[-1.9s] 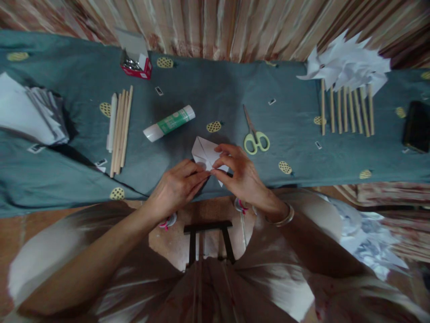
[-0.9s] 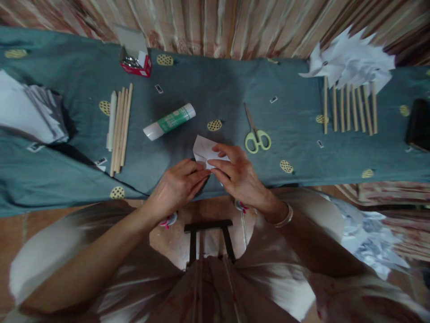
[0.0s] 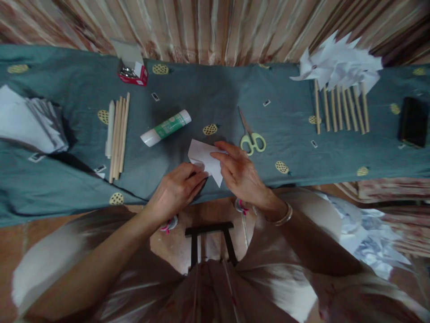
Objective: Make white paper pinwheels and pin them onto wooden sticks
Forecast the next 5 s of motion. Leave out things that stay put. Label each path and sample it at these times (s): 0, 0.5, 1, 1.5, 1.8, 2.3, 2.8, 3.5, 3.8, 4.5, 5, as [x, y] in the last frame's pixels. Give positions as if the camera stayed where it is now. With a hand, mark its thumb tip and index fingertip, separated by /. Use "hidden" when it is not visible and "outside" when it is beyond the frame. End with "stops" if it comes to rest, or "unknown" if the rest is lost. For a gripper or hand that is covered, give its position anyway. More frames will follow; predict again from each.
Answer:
white paper pinwheel: [205, 163] [198, 161] [197, 160] [204, 165] stops
left hand: [204, 182]/[207, 175] [188, 170]/[194, 165] [203, 179]/[205, 176] [202, 184]/[202, 185] [201, 188]/[202, 188] [200, 191]/[213, 184] [203, 190]/[212, 184] [206, 188]/[211, 182] stops
right hand: [223, 165]/[207, 157] [225, 168]/[213, 164] [223, 170]/[209, 167] [217, 178]/[212, 174] [216, 180]/[215, 180] [213, 174]/[212, 178] [213, 171]/[212, 177] [212, 172]/[212, 175] [213, 171]/[211, 175] [212, 172]/[208, 174] [212, 173]/[205, 174]

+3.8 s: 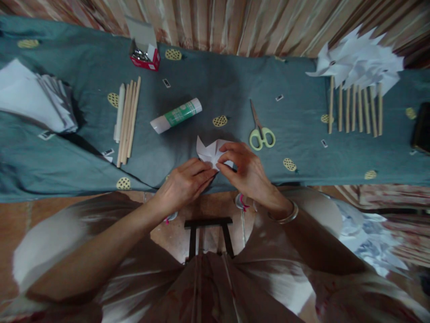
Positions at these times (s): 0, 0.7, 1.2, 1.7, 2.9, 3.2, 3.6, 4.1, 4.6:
left hand: [212, 179]/[218, 173] [213, 178]/[218, 174] [213, 178]/[218, 174] [213, 178]/[216, 175] [195, 159]/[202, 157] [211, 182]/[211, 175] [209, 178]/[211, 174] [208, 178]/[213, 173] [208, 181]/[214, 176]
right hand: [220, 162]/[218, 166] [219, 163]/[215, 165] [219, 164]/[212, 165] [220, 167]/[208, 165] [226, 161]/[224, 149] [226, 162]/[225, 148] [229, 161]/[229, 159] [218, 173]/[214, 175] [216, 168]/[215, 172]

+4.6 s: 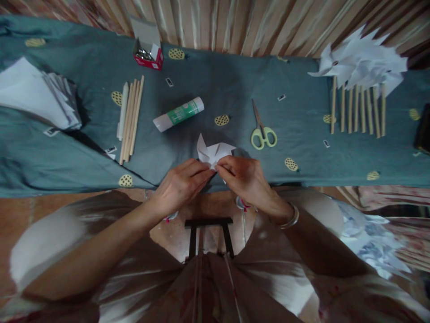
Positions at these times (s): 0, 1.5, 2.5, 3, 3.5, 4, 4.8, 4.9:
right hand: [217, 166]/[217, 170] [219, 174]/[208, 167] [229, 162]/[230, 161] [225, 165]/[216, 160] [223, 162]/[215, 160] [221, 162]/[214, 161] [220, 162]/[215, 165] [220, 162]/[216, 167]

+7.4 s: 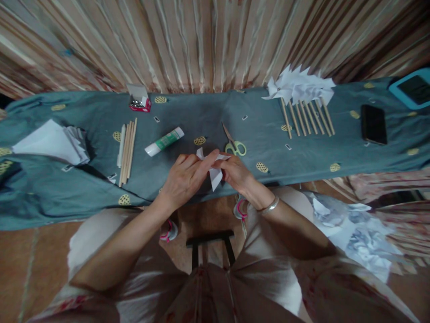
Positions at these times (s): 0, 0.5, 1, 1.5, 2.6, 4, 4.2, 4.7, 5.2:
white paper pinwheel: [210, 165] [209, 156] [205, 159] [203, 159] [200, 153] [202, 156] [197, 153] [199, 156] [200, 159]
left hand: [204, 169]/[217, 152] [207, 168]/[192, 133] [205, 161]/[202, 159] [204, 160]/[203, 157] [202, 153]/[200, 153] [203, 159]/[200, 156] [199, 155]/[197, 154] [201, 160]/[199, 157] [203, 162]/[200, 161]
right hand: [209, 164]/[211, 161] [211, 154]/[214, 139] [207, 160]/[206, 140] [206, 158]/[207, 141] [205, 155]/[207, 157] [204, 160]/[208, 163] [208, 154]/[208, 153] [210, 164]/[204, 155] [210, 173]/[201, 165]

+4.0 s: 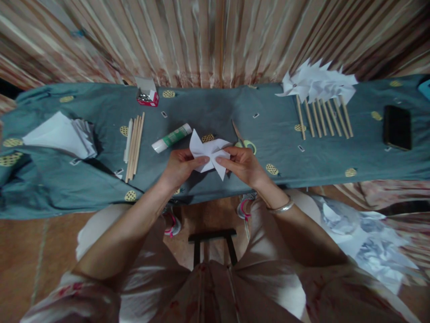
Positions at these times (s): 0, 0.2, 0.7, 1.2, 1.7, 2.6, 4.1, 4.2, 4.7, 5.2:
white paper pinwheel: [210, 155] [206, 151] [207, 154] [209, 158] [208, 161] [212, 158] [205, 148] [202, 146] [203, 147] [197, 143]
left hand: [212, 158]/[208, 155] [208, 154]/[205, 152] [209, 159]/[207, 156] [211, 161]/[208, 160] [210, 163]/[209, 160] [214, 162]/[212, 159] [206, 150]/[203, 149] [205, 147]/[203, 145] [208, 147]/[205, 148] [202, 144]/[201, 145]
right hand: [213, 159]/[217, 162] [218, 153]/[218, 152] [220, 164]/[214, 154] [219, 173]/[209, 164] [222, 176]/[209, 169] [218, 162]/[218, 166] [222, 156]/[220, 158] [221, 154]/[222, 159] [203, 149]/[209, 150] [199, 142]/[205, 145]

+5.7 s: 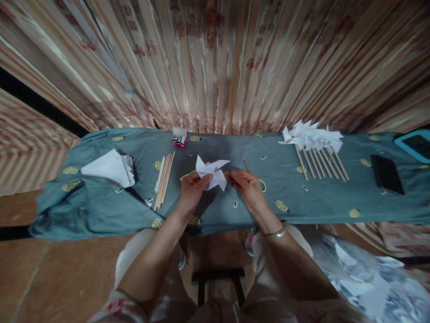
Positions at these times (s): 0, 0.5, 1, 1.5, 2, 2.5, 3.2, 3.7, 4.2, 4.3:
white paper pinwheel: [212, 174] [158, 155] [139, 154] [140, 156] [145, 156] [143, 155] [150, 154] stops
left hand: [215, 175]/[213, 173] [164, 158]/[162, 162] [145, 155]/[144, 158] [144, 157]/[146, 160] [148, 157]/[151, 159] [147, 156]/[148, 160] [155, 154]/[154, 161] stops
right hand: [232, 172]/[229, 176] [200, 165]/[199, 167] [179, 140]/[178, 140] [179, 142]/[179, 140] [180, 139]/[179, 141] [188, 140]/[186, 143] [179, 139]/[177, 141] [179, 140]/[180, 141] [179, 137]/[179, 139] [181, 137]/[180, 138]

